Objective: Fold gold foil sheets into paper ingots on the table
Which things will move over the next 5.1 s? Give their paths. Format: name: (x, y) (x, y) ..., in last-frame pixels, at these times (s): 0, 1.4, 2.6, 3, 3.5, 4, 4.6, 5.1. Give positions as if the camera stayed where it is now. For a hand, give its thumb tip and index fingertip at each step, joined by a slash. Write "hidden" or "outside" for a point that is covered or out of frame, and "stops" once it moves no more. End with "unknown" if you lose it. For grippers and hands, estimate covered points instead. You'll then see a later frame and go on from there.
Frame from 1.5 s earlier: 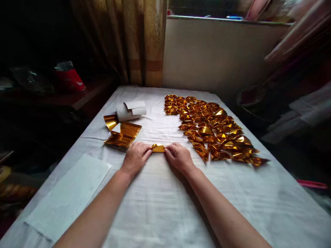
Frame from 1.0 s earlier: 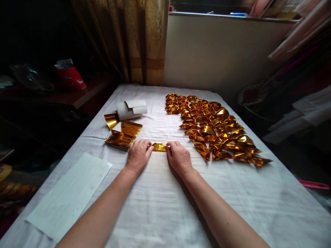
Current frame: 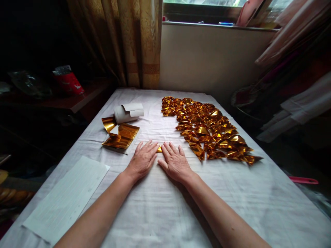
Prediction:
folded gold foil ingot: (159, 149) (156, 149) (156, 136) (156, 137) (157, 136) (157, 136) (157, 133) (159, 128)
left hand: (155, 154)/(159, 147) (149, 151)/(147, 151) (150, 136)/(148, 140) (148, 137)/(148, 140) (149, 137)/(150, 140) (151, 137)/(152, 140) (149, 135)/(150, 139) (151, 135)/(150, 135)

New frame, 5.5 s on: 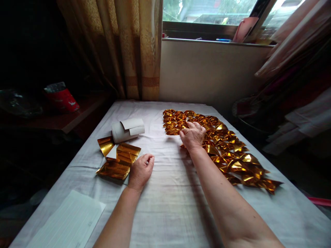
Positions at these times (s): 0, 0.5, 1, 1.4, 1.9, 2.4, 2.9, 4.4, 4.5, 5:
gold foil sheet with white back: (127, 153) (127, 153) (127, 153) (128, 153) (132, 155) (134, 156) (146, 164) (162, 177) (163, 176) (157, 163)
left hand: (152, 158)/(154, 160) (152, 158)/(154, 159) (147, 165)/(143, 170) (134, 168)/(129, 166) (132, 167)/(133, 167) (133, 167)/(131, 171) (143, 174)/(143, 177) (157, 160)/(160, 163) (153, 159)/(157, 159) (155, 165)/(153, 152)
right hand: (182, 131)/(181, 133) (180, 135)/(177, 132) (168, 162)/(164, 162) (168, 163)/(164, 162) (168, 162)/(164, 162) (169, 162)/(164, 158) (161, 164)/(155, 157) (177, 176)/(178, 182) (176, 175)/(178, 183) (167, 160)/(167, 160)

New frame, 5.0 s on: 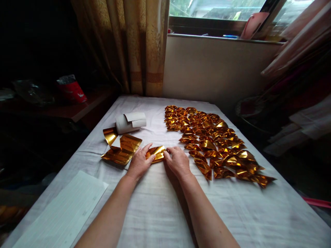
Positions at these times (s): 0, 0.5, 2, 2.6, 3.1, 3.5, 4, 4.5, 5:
gold foil sheet with white back: (156, 154) (156, 155) (162, 162) stops
left hand: (154, 155)/(152, 144) (151, 156)/(153, 143) (156, 155)/(155, 157) (156, 155)/(155, 156) (158, 158)/(157, 158) (159, 163)/(157, 158) (160, 163)/(156, 158) (160, 169)/(157, 157) (154, 171)/(157, 157)
right hand: (165, 152)/(165, 151) (162, 150)/(165, 146) (171, 152)/(169, 156) (171, 154)/(169, 158) (171, 155)/(171, 158) (170, 156)/(170, 157) (166, 166)/(167, 167) (165, 168)/(169, 168) (174, 168)/(171, 169)

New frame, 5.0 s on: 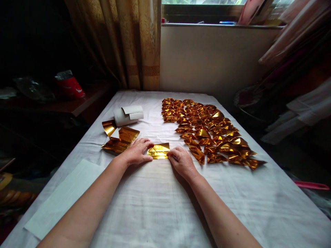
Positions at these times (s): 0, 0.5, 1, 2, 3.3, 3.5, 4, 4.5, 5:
gold foil sheet with white back: (159, 151) (158, 150) (162, 152) (159, 152) (161, 157) (158, 160) stops
left hand: (151, 159)/(154, 146) (148, 160)/(153, 147) (147, 159)/(154, 146) (158, 159)/(157, 162) (153, 165)/(154, 161) (153, 170)/(156, 167) (150, 166)/(149, 167) (150, 163)/(148, 165) (148, 164)/(148, 164)
right hand: (169, 156)/(166, 156) (154, 167)/(151, 158) (173, 165)/(172, 155) (172, 163)/(169, 162) (165, 165)/(164, 165) (161, 169)/(161, 169) (168, 163)/(168, 167) (167, 161)/(170, 164) (166, 161)/(170, 164)

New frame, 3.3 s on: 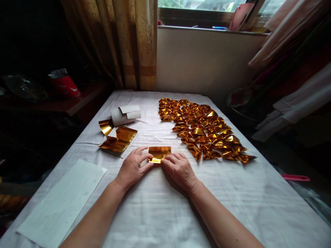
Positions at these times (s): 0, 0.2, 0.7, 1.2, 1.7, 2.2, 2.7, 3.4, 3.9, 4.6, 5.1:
gold foil sheet with white back: (159, 155) (156, 158) (155, 158) (155, 158) (155, 158) (154, 156) stops
left hand: (152, 163)/(152, 159) (152, 168)/(154, 165) (149, 164)/(148, 165) (149, 162)/(146, 163) (147, 162)/(146, 163) (158, 173)/(161, 162) (152, 179)/(154, 166) (147, 179)/(150, 167) (145, 178)/(148, 167) (154, 168)/(152, 161) (152, 167)/(152, 162)
right hand: (163, 162)/(162, 163) (160, 166)/(159, 167) (166, 161)/(166, 164) (165, 159)/(168, 162) (164, 158)/(168, 162) (164, 158)/(168, 162) (164, 158)/(168, 162) (154, 181)/(150, 165) (171, 161)/(167, 154) (163, 161)/(159, 160) (159, 160)/(153, 153)

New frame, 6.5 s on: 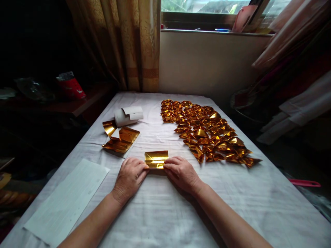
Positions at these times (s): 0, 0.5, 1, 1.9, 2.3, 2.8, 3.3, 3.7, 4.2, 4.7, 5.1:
left hand: (147, 170)/(148, 170) (149, 165)/(144, 169) (148, 164)/(144, 169) (151, 176)/(154, 167) (151, 177)/(155, 168) (151, 178)/(154, 169) (143, 178)/(146, 171) (151, 167)/(150, 164) (147, 170)/(152, 168) (146, 166)/(148, 159) (148, 157)/(147, 145)
right hand: (166, 168)/(163, 169) (167, 163)/(168, 167) (160, 174)/(154, 170) (159, 184)/(158, 165) (164, 178)/(165, 162) (165, 179)/(165, 164) (167, 176)/(166, 163) (175, 171)/(168, 160) (178, 167)/(165, 155) (168, 167)/(162, 168) (170, 158)/(170, 147)

